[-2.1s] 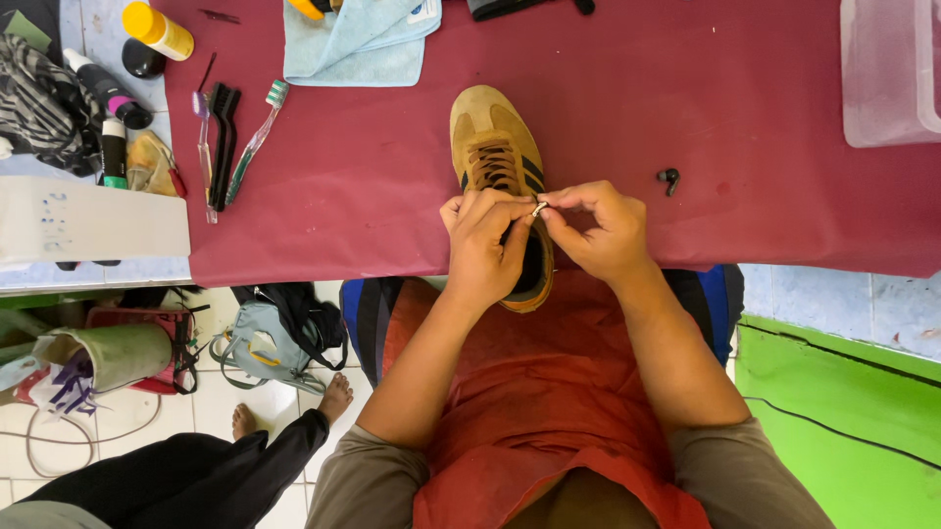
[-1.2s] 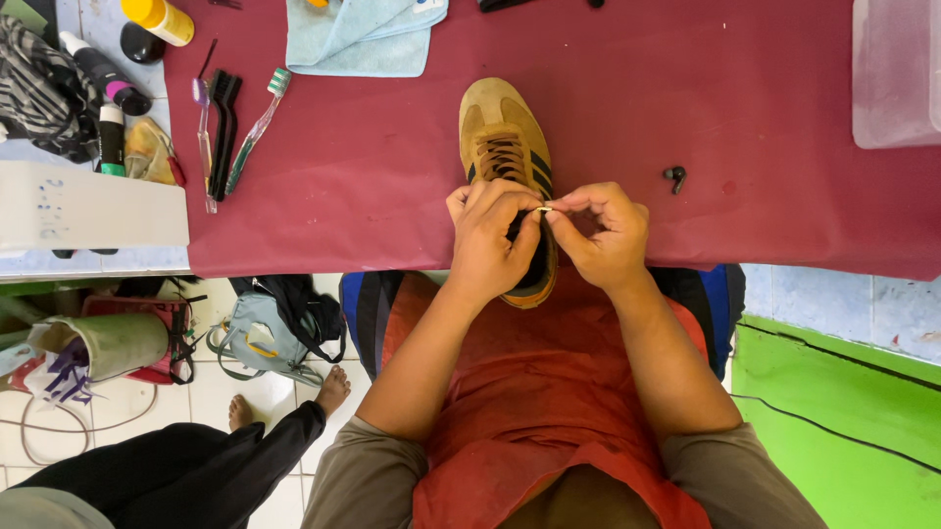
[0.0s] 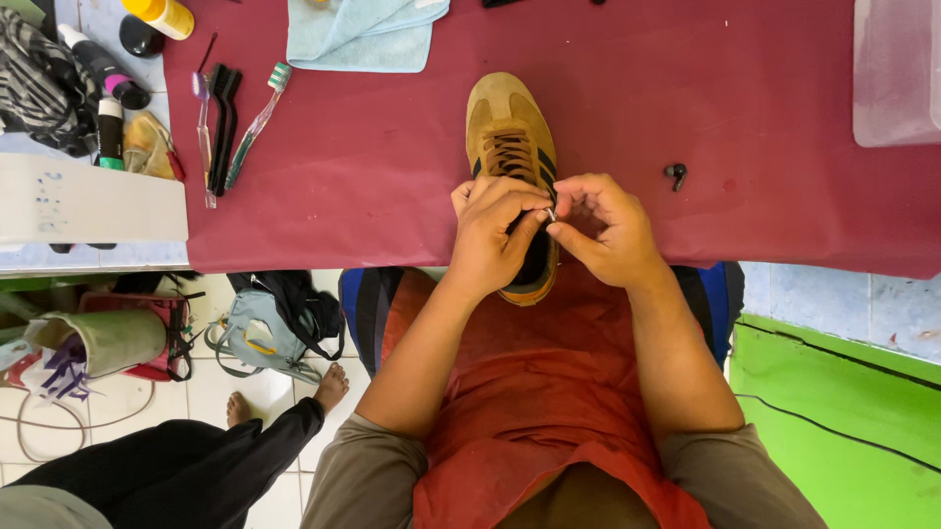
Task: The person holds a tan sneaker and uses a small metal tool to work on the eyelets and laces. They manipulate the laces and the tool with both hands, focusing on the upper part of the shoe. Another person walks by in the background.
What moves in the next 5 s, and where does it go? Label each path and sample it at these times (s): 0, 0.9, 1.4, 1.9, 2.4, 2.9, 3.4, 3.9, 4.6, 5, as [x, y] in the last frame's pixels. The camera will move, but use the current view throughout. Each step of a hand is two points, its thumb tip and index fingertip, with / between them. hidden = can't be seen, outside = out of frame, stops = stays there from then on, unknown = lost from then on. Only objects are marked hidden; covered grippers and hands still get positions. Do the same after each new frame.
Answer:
small metal lace clasp: [550, 213] [543, 207] [544, 203] [544, 203] [539, 201] [535, 203] [526, 191] [533, 194] [520, 191] [523, 189]
left hand: [545, 207]/[552, 206] [539, 202]/[545, 206] [540, 201]/[546, 206] [540, 199]/[546, 202] [534, 197]/[546, 196] [530, 198]/[541, 195] [522, 192]/[523, 187] [533, 199]/[532, 186] [501, 217]/[498, 186] [496, 193]/[497, 211]
right hand: [547, 224]/[554, 188] [553, 210]/[569, 180] [555, 202]/[565, 181] [553, 202]/[567, 189] [546, 198]/[565, 192] [544, 198]/[561, 193] [537, 183]/[545, 183] [535, 198]/[535, 189] [522, 189]/[519, 186] [519, 188]/[524, 183]

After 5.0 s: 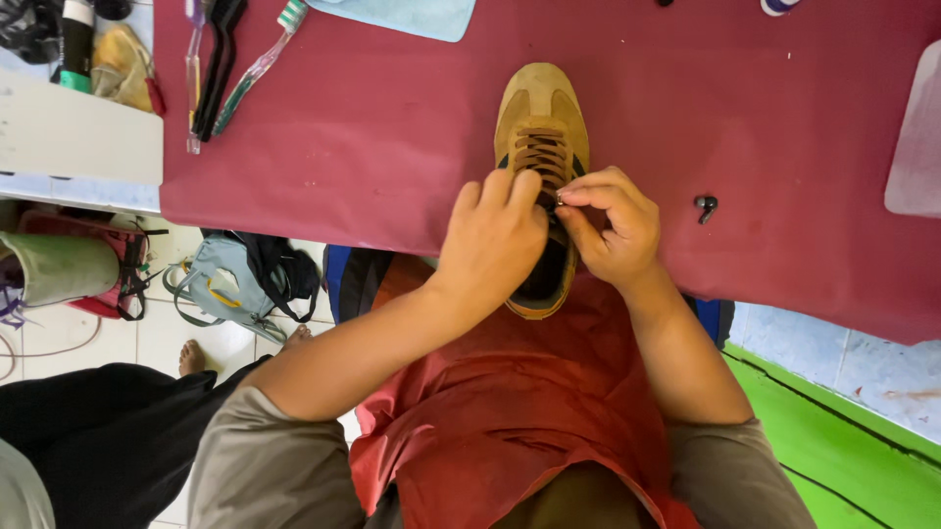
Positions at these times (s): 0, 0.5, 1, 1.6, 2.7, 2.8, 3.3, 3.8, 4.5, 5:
left hand: [529, 200]/[526, 219] [537, 215]/[542, 187] [530, 225]/[536, 216] [521, 209]/[517, 220] [539, 207]/[555, 178] [541, 214]/[555, 176] [536, 214]/[538, 184] [534, 211]/[545, 206] [530, 209]/[543, 210] [543, 207]/[558, 203]
right hand: [556, 200]/[563, 195] [555, 199]/[567, 193] [542, 205]/[559, 206] [538, 204]/[553, 199] [550, 206]/[561, 200] [551, 204]/[564, 200] [567, 200]/[580, 196] [564, 202]/[582, 196] [556, 203]/[575, 197] [567, 193]/[582, 179]

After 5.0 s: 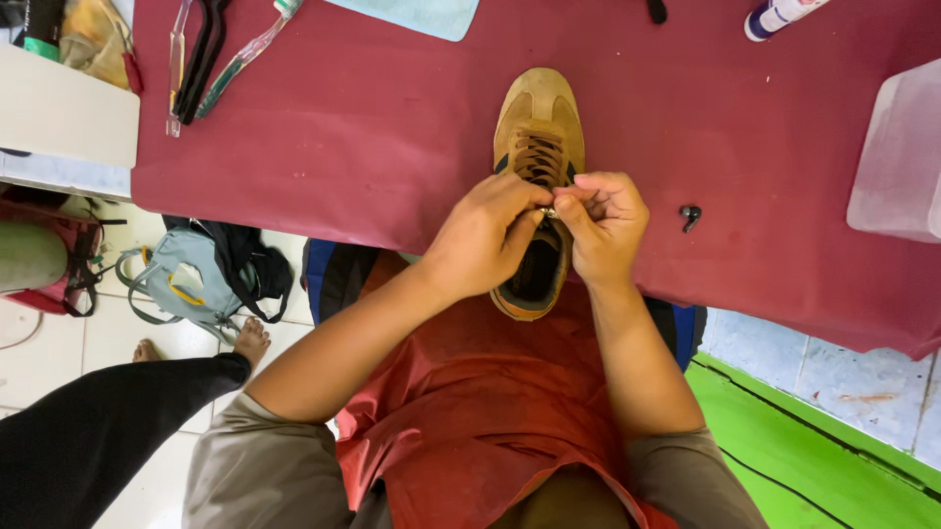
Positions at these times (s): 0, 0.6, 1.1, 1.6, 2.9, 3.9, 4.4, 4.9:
left hand: [540, 207]/[555, 203] [543, 213]/[550, 216] [522, 220]/[539, 208] [530, 208]/[535, 196] [537, 202]/[535, 223] [559, 223]/[573, 204] [554, 201]/[558, 215] [556, 206]/[564, 214]
right hand: [561, 196]/[575, 182] [550, 211]/[560, 206] [572, 232]/[559, 229] [545, 226]/[560, 224] [547, 216]/[552, 222] [566, 214]/[551, 216] [557, 221]/[560, 190] [559, 222]/[563, 201]

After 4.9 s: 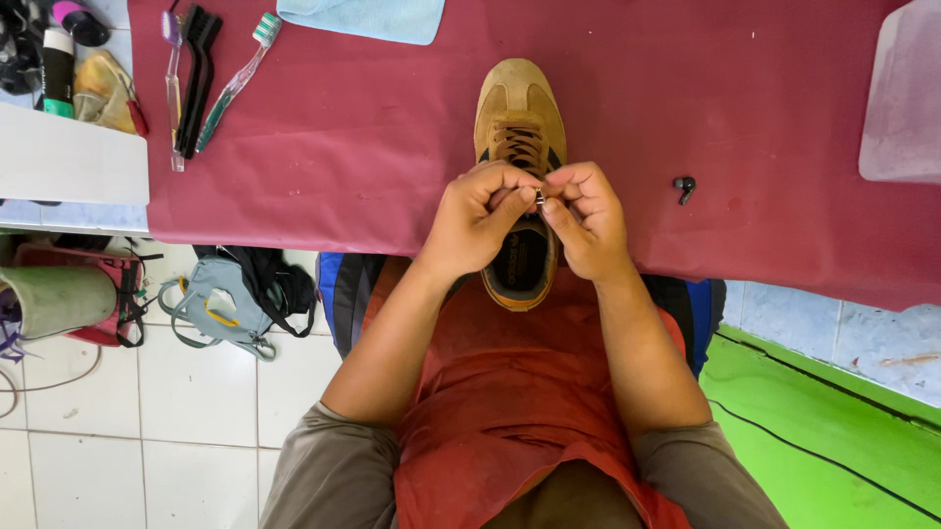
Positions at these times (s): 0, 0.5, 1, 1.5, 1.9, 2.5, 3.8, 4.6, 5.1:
left hand: [534, 186]/[542, 193] [527, 204]/[532, 193] [521, 204]/[527, 193] [520, 205]/[530, 191] [520, 206]/[526, 187] [514, 210]/[521, 193] [514, 213]/[511, 206] [519, 216]/[514, 200] [528, 204]/[521, 202]
right hand: [546, 203]/[548, 181] [536, 203]/[539, 192] [529, 199]/[529, 199] [530, 202]/[533, 204] [530, 201]/[538, 208] [539, 203]/[546, 212] [536, 201]/[543, 208] [544, 192]/[548, 203] [548, 190]/[553, 202]

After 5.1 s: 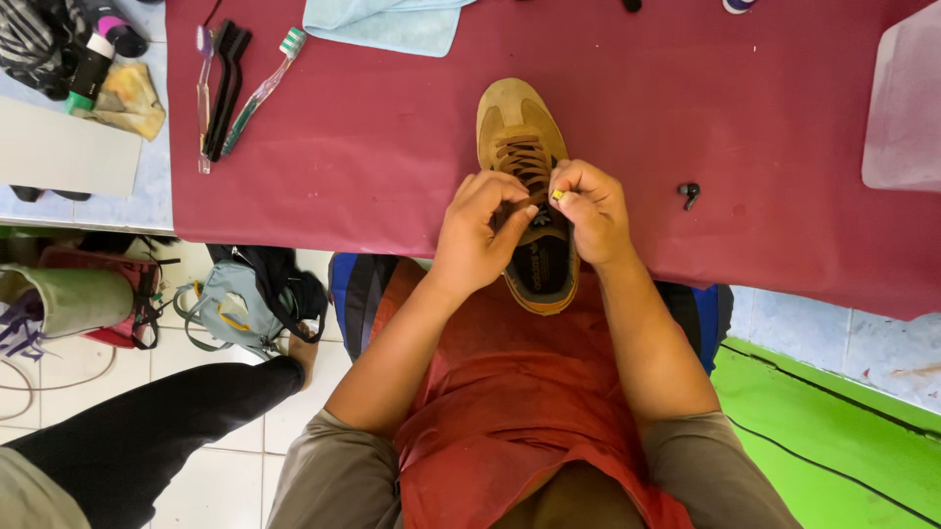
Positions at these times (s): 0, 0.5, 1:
left hand: [535, 207]/[528, 205] [514, 208]/[513, 225] [526, 216]/[518, 226]

